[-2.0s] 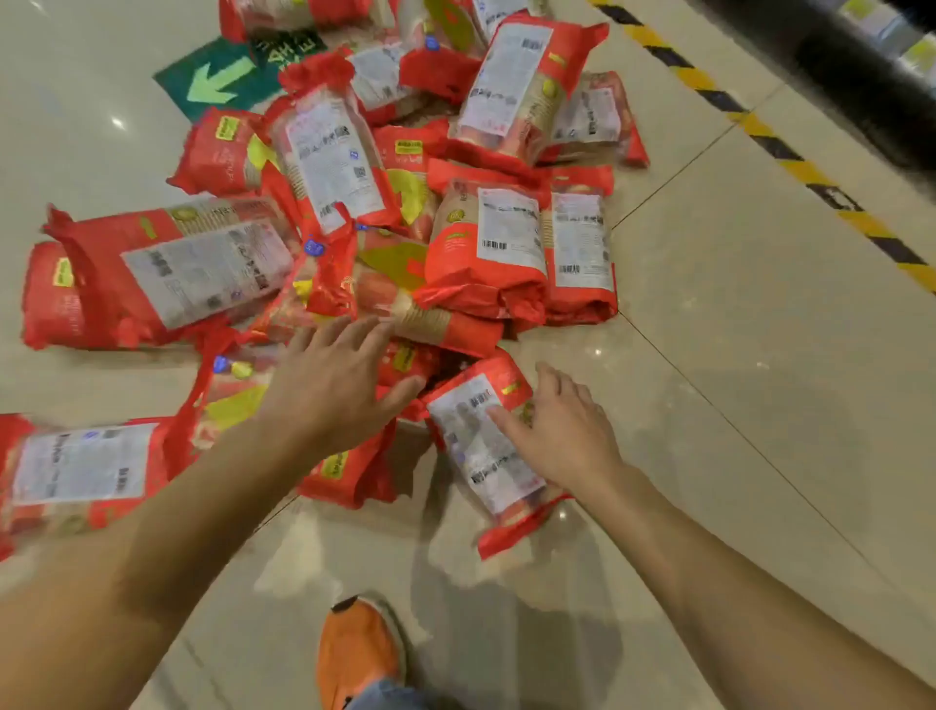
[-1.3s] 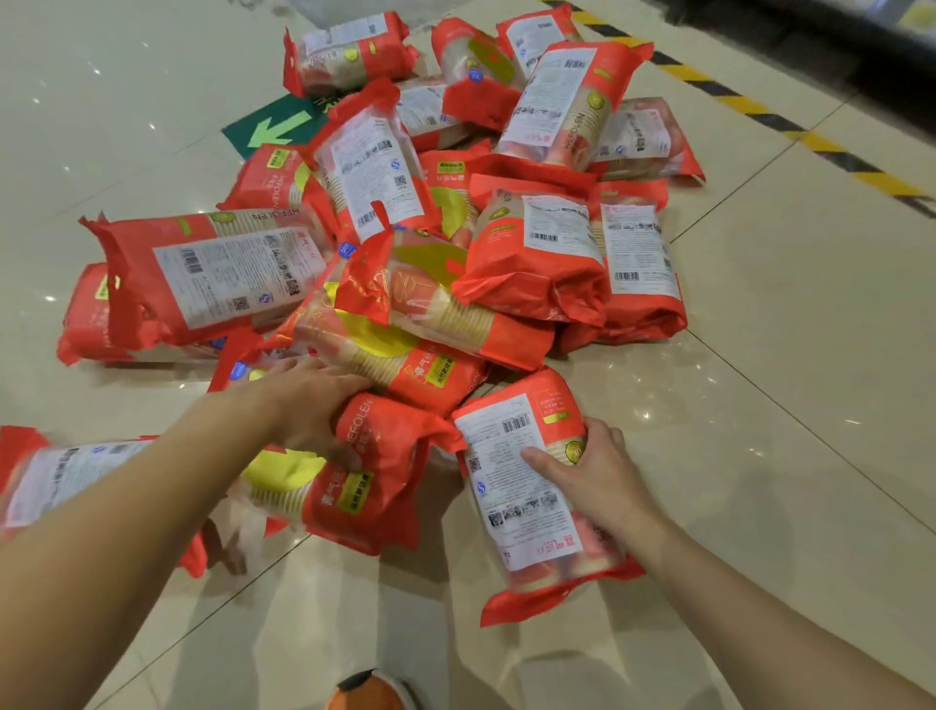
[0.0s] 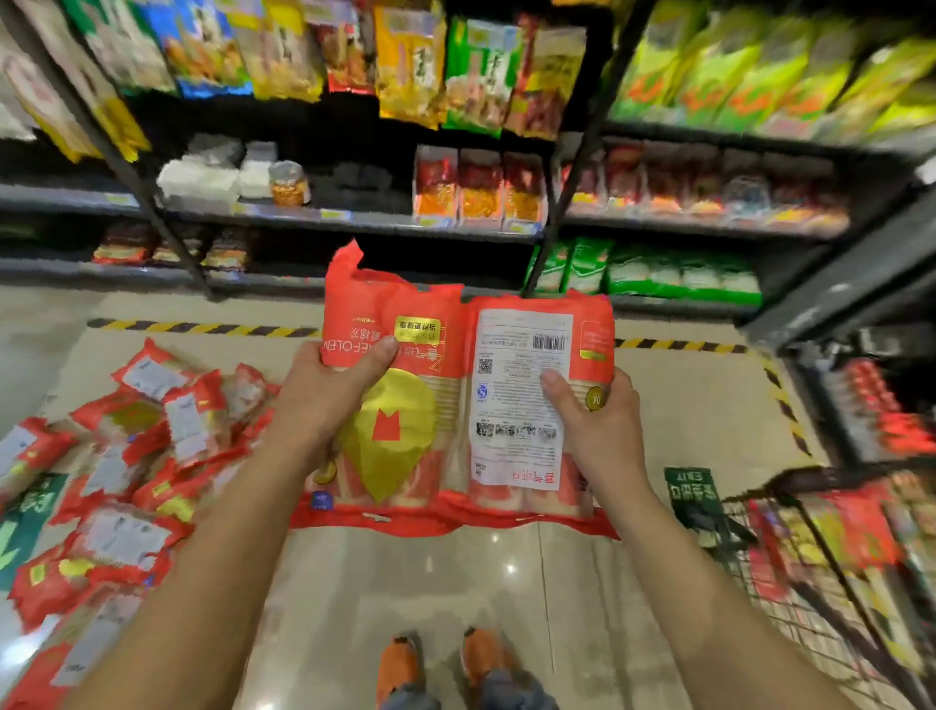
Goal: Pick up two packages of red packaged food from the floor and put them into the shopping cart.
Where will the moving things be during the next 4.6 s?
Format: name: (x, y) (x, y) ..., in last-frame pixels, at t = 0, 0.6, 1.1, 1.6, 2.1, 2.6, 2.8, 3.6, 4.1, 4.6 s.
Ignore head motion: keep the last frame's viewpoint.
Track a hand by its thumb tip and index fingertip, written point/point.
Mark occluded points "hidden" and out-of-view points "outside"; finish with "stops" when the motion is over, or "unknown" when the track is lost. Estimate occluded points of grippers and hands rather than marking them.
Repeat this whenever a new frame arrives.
red package with gold emblem: (392, 403) outside outside (916, 565) outside outside outside hidden hidden hidden
red package with gold emblem: (535, 410) outside outside (856, 640) (897, 629) outside hidden hidden hidden hidden
left hand: (397, 343)/(361, 354) outside outside (910, 552)/(852, 519) (916, 535)/(854, 488) outside/(884, 369) (875, 285)/(792, 254) outside outside (104, 458)/(74, 477)
right hand: (543, 370)/(577, 362) outside outside (894, 635)/(875, 658) (934, 617)/outside outside (930, 311)/outside outside/(69, 154) outside (136, 444)/(155, 406)

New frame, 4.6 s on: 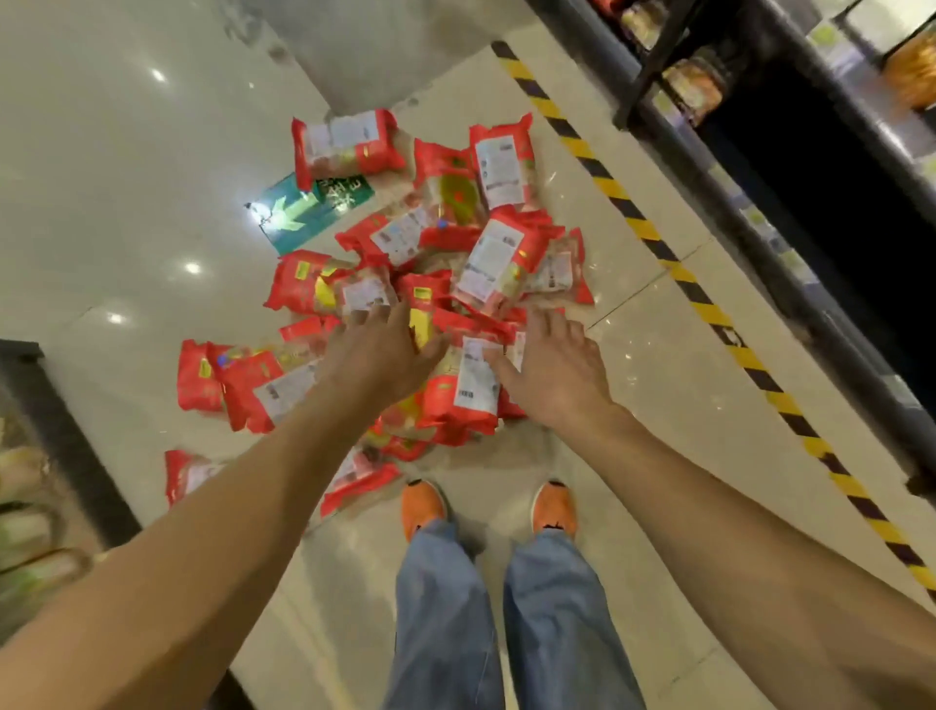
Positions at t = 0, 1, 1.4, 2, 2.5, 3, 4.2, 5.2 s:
red package with gold emblem: (467, 376) (470, 369) (476, 367) (630, 258) hidden hidden hidden outside
red package with gold emblem: (518, 351) (530, 365) (541, 376) (787, 320) hidden hidden hidden outside
left hand: (448, 331)/(402, 302) (478, 354)/(445, 353) (480, 358)/(454, 350) (657, 213)/(570, 206) unknown
right hand: (488, 344)/(536, 298) (523, 355)/(549, 364) (538, 363)/(551, 369) (842, 303)/(834, 296) unknown

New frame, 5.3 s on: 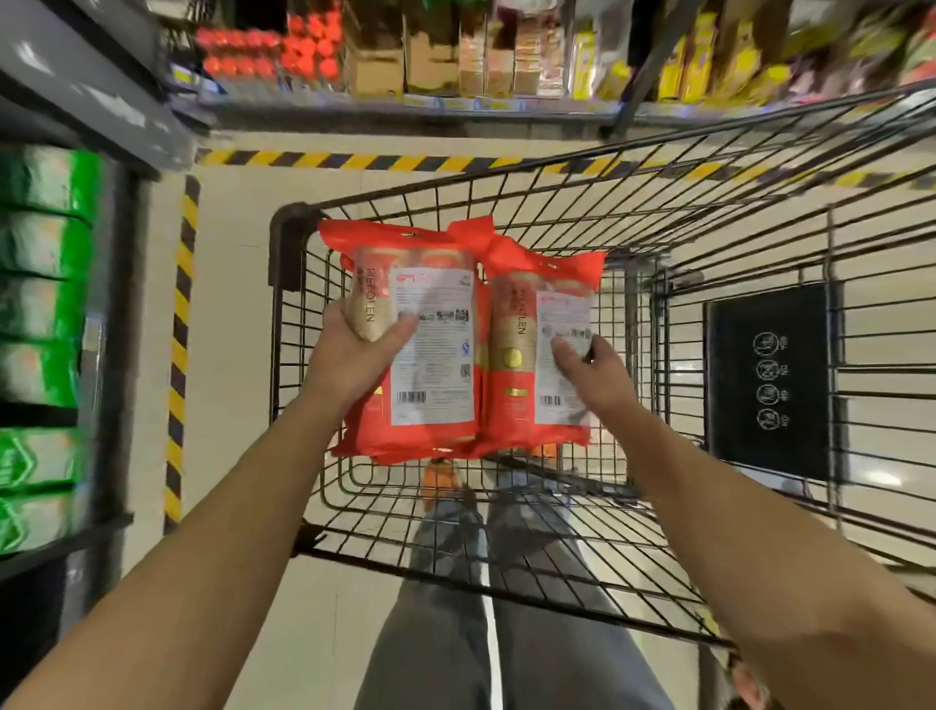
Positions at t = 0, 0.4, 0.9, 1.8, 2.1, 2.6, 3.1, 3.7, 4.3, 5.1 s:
red package with gold emblem: (414, 341) (399, 374) (333, 614) hidden hidden hidden hidden hidden hidden hidden
red package with gold emblem: (540, 348) (559, 376) (570, 671) hidden hidden hidden hidden hidden hidden hidden
left hand: (415, 322)/(363, 308) (402, 326)/(341, 314) outside unknown
right hand: (553, 350)/(566, 358) (520, 346)/(573, 305) outside/(54, 135) unknown

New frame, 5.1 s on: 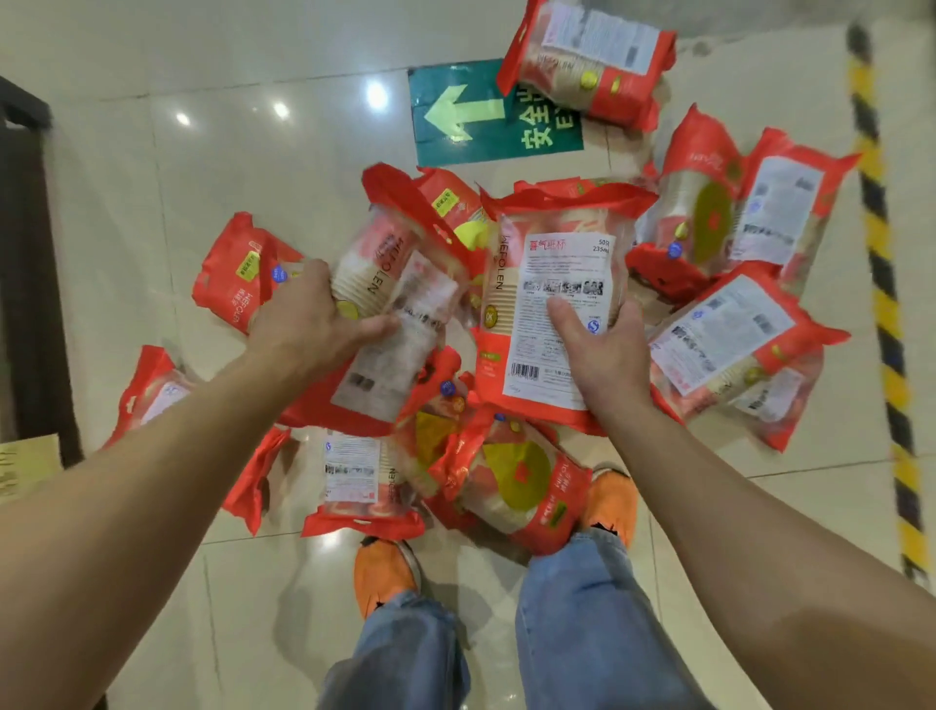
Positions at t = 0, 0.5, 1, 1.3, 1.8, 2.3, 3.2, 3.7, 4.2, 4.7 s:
red package with gold emblem: (556, 307) hidden hidden hidden hidden hidden hidden hidden outside hidden

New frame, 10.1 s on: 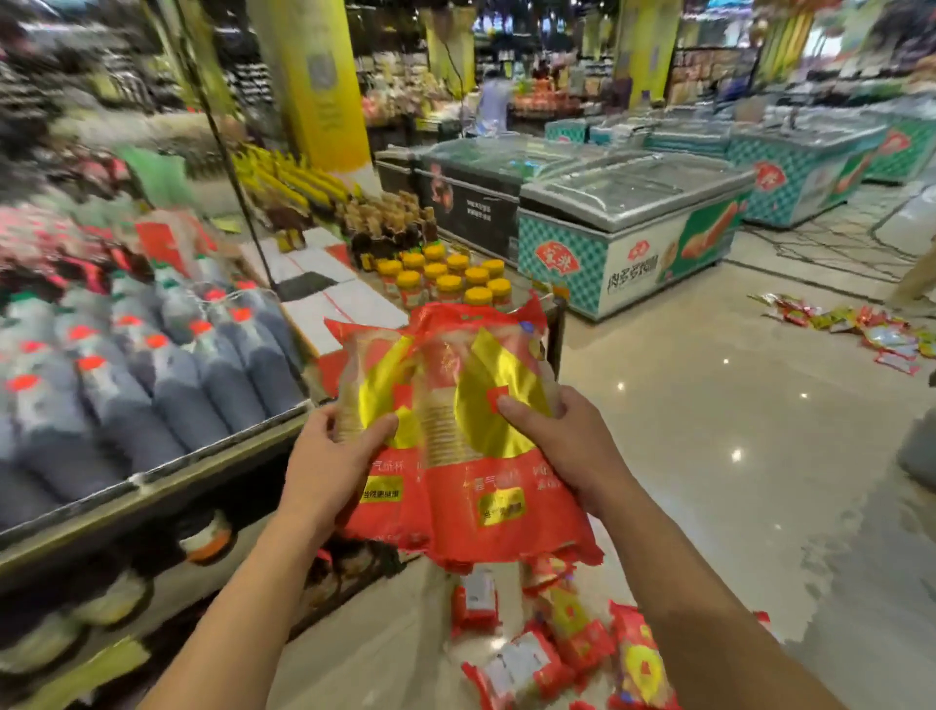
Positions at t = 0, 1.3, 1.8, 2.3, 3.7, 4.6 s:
red package with gold emblem: (497, 432) hidden hidden outside hidden hidden

